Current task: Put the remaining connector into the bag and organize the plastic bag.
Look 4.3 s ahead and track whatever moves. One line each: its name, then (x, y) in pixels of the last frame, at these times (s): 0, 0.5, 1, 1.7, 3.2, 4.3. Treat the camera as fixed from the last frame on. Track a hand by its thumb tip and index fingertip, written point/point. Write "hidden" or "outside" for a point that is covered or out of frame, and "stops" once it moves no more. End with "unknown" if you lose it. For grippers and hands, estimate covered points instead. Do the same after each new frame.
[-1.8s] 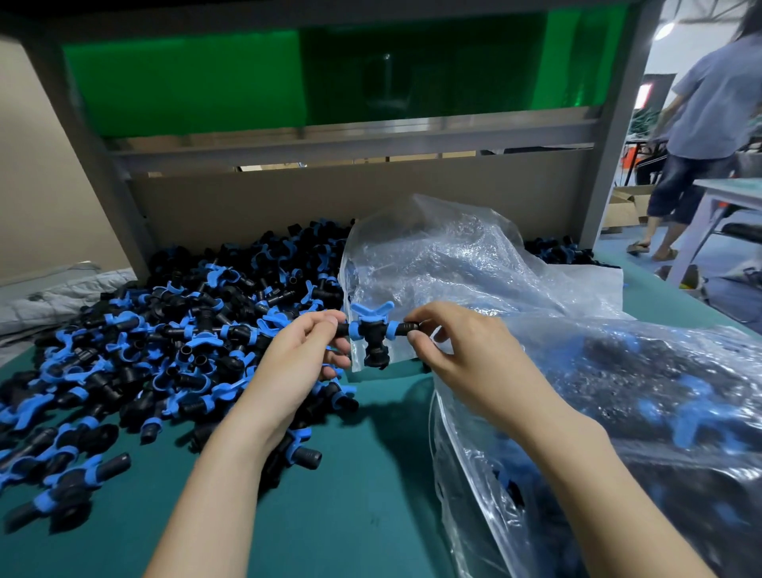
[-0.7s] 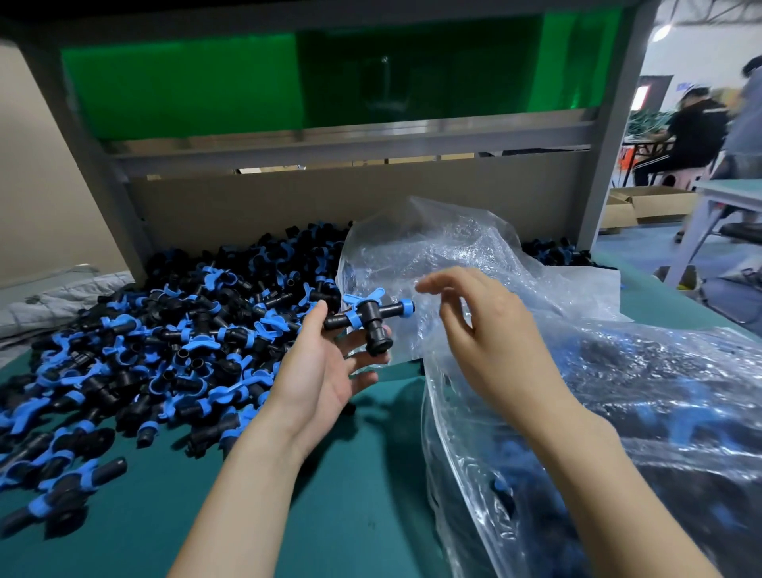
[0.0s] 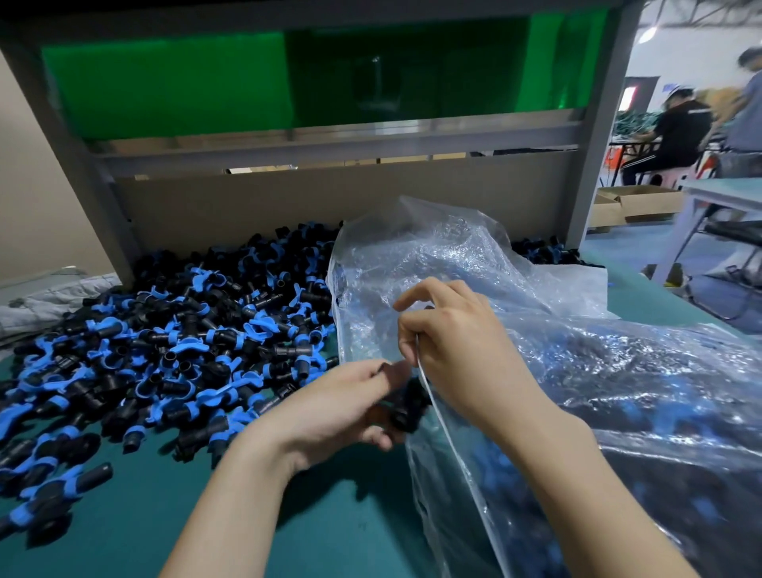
black and blue valve connector: (318, 401) (318, 401) (321, 382) (325, 357) (367, 317) (372, 312)
right hand: (420, 343)/(409, 362) (417, 347)/(408, 365) (422, 350)/(411, 367) (416, 333)/(389, 330) (387, 327)/(400, 324) (405, 307)/(407, 340)

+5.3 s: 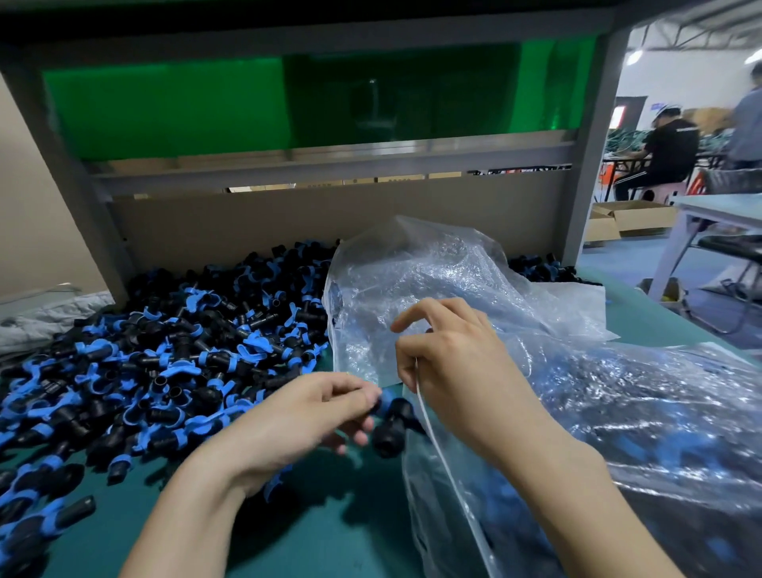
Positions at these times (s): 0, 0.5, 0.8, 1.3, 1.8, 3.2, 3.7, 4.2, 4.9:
black and blue valve connector: hidden hidden hidden hidden hidden (370, 332) (348, 335) (398, 303) (403, 313)
right hand: (417, 370)/(410, 386) (414, 371)/(406, 390) (419, 373)/(407, 389) (417, 374)/(408, 392) (421, 376)/(413, 394) (398, 335)/(402, 324) (394, 334)/(394, 308) (392, 329)/(390, 290) (412, 336)/(373, 311)

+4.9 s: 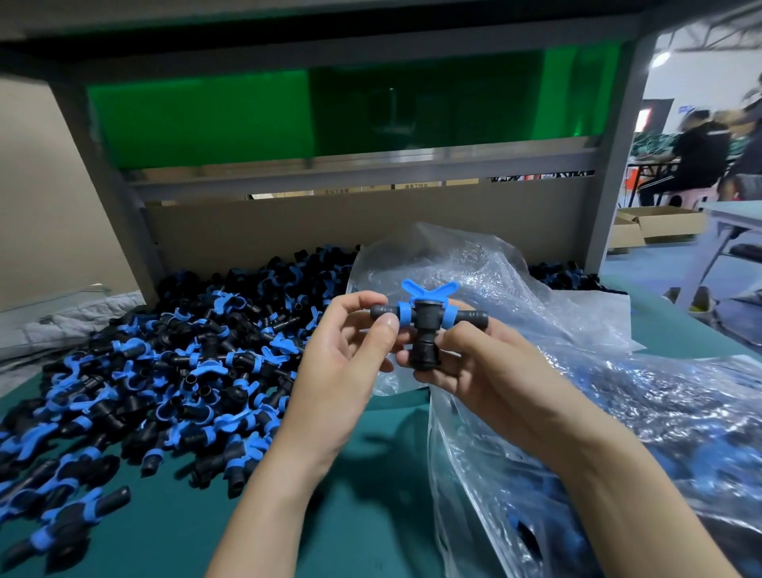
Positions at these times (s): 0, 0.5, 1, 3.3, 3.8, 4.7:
black and blue valve connector: (427, 319) (405, 315) (400, 313) hidden hidden hidden
clear plastic bag filled with connectors: (612, 466) (612, 466) (612, 466) (632, 478) (618, 475) (618, 478)
left hand: (395, 318)/(391, 305) (368, 308)/(372, 313) (361, 304)/(372, 326) (459, 462)/(455, 482) (321, 410)/(306, 385) (331, 401)/(326, 375)
right hand: (437, 342)/(398, 316) (446, 301)/(412, 317) (438, 305)/(413, 335) (437, 386)/(443, 412) (436, 396)/(436, 417) (435, 379)/(408, 407)

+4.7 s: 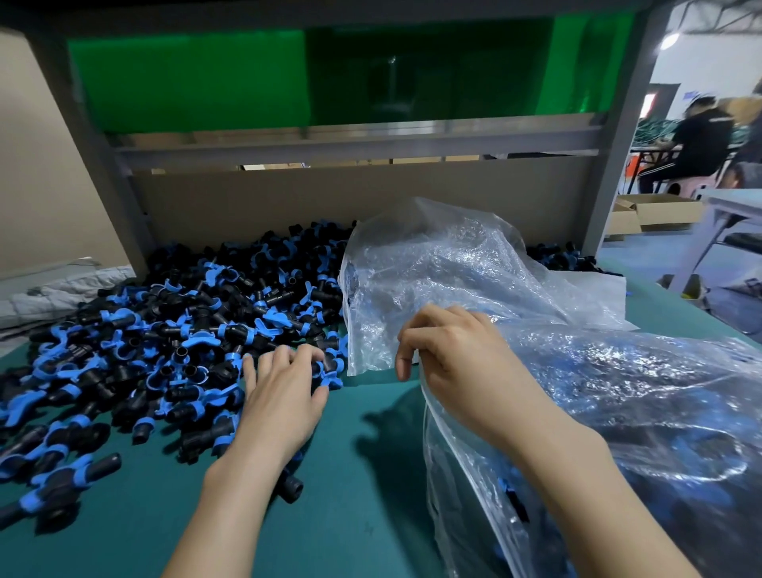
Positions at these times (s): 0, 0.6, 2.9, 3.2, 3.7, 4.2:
black and blue valve connector: (323, 373) (356, 312) hidden hidden hidden hidden
black and blue valve connector: hidden (288, 409) (288, 409) (299, 400) (329, 351) (369, 320)
left hand: (325, 374)/(319, 349) (323, 297)/(337, 304) (419, 409)/(425, 423) (314, 402)/(292, 378) (346, 343)/(357, 329) (343, 290)/(356, 285)
right hand: (430, 352)/(402, 378) (399, 326)/(394, 307) (393, 321)/(422, 369) (391, 326)/(427, 377) (393, 335)/(388, 316) (394, 325)/(393, 319)

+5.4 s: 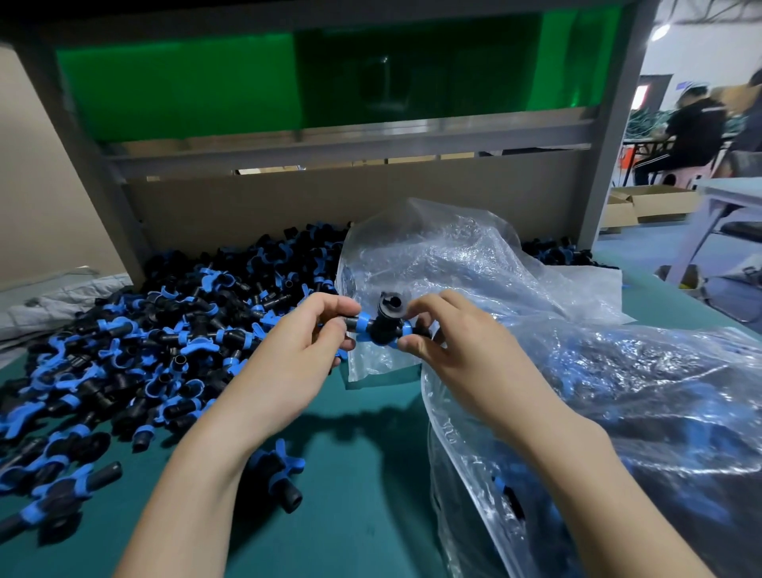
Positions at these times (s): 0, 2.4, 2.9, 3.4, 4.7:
black and blue valve connector: (295, 378) (295, 378) (300, 383) (332, 317) (381, 287)
right hand: (396, 338)/(401, 316) (437, 343)/(421, 358) (440, 336)/(411, 354) (405, 319)/(400, 297) (393, 309)/(388, 289)

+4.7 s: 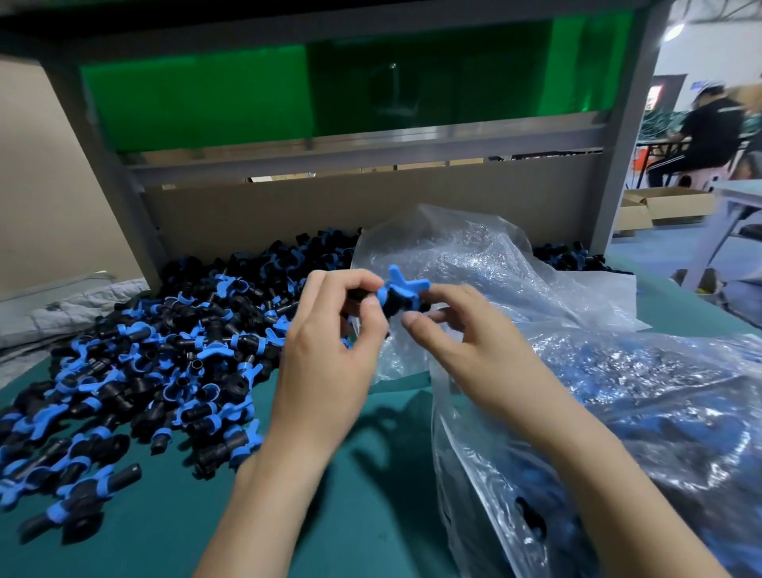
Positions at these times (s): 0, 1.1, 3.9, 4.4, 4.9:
black and blue valve connector: (395, 297) (463, 311) hidden hidden hidden
black and blue valve connector: (298, 487) (298, 487) (298, 487) (298, 487) (280, 484)
left hand: (373, 294)/(384, 285) (419, 320)/(444, 296) (461, 448)/(491, 458) (286, 426)/(285, 426) (245, 441)/(290, 432)
right hand: (405, 316)/(400, 297) (440, 301)/(411, 277) (396, 332)/(441, 386) (395, 340)/(432, 393) (395, 340)/(439, 394)

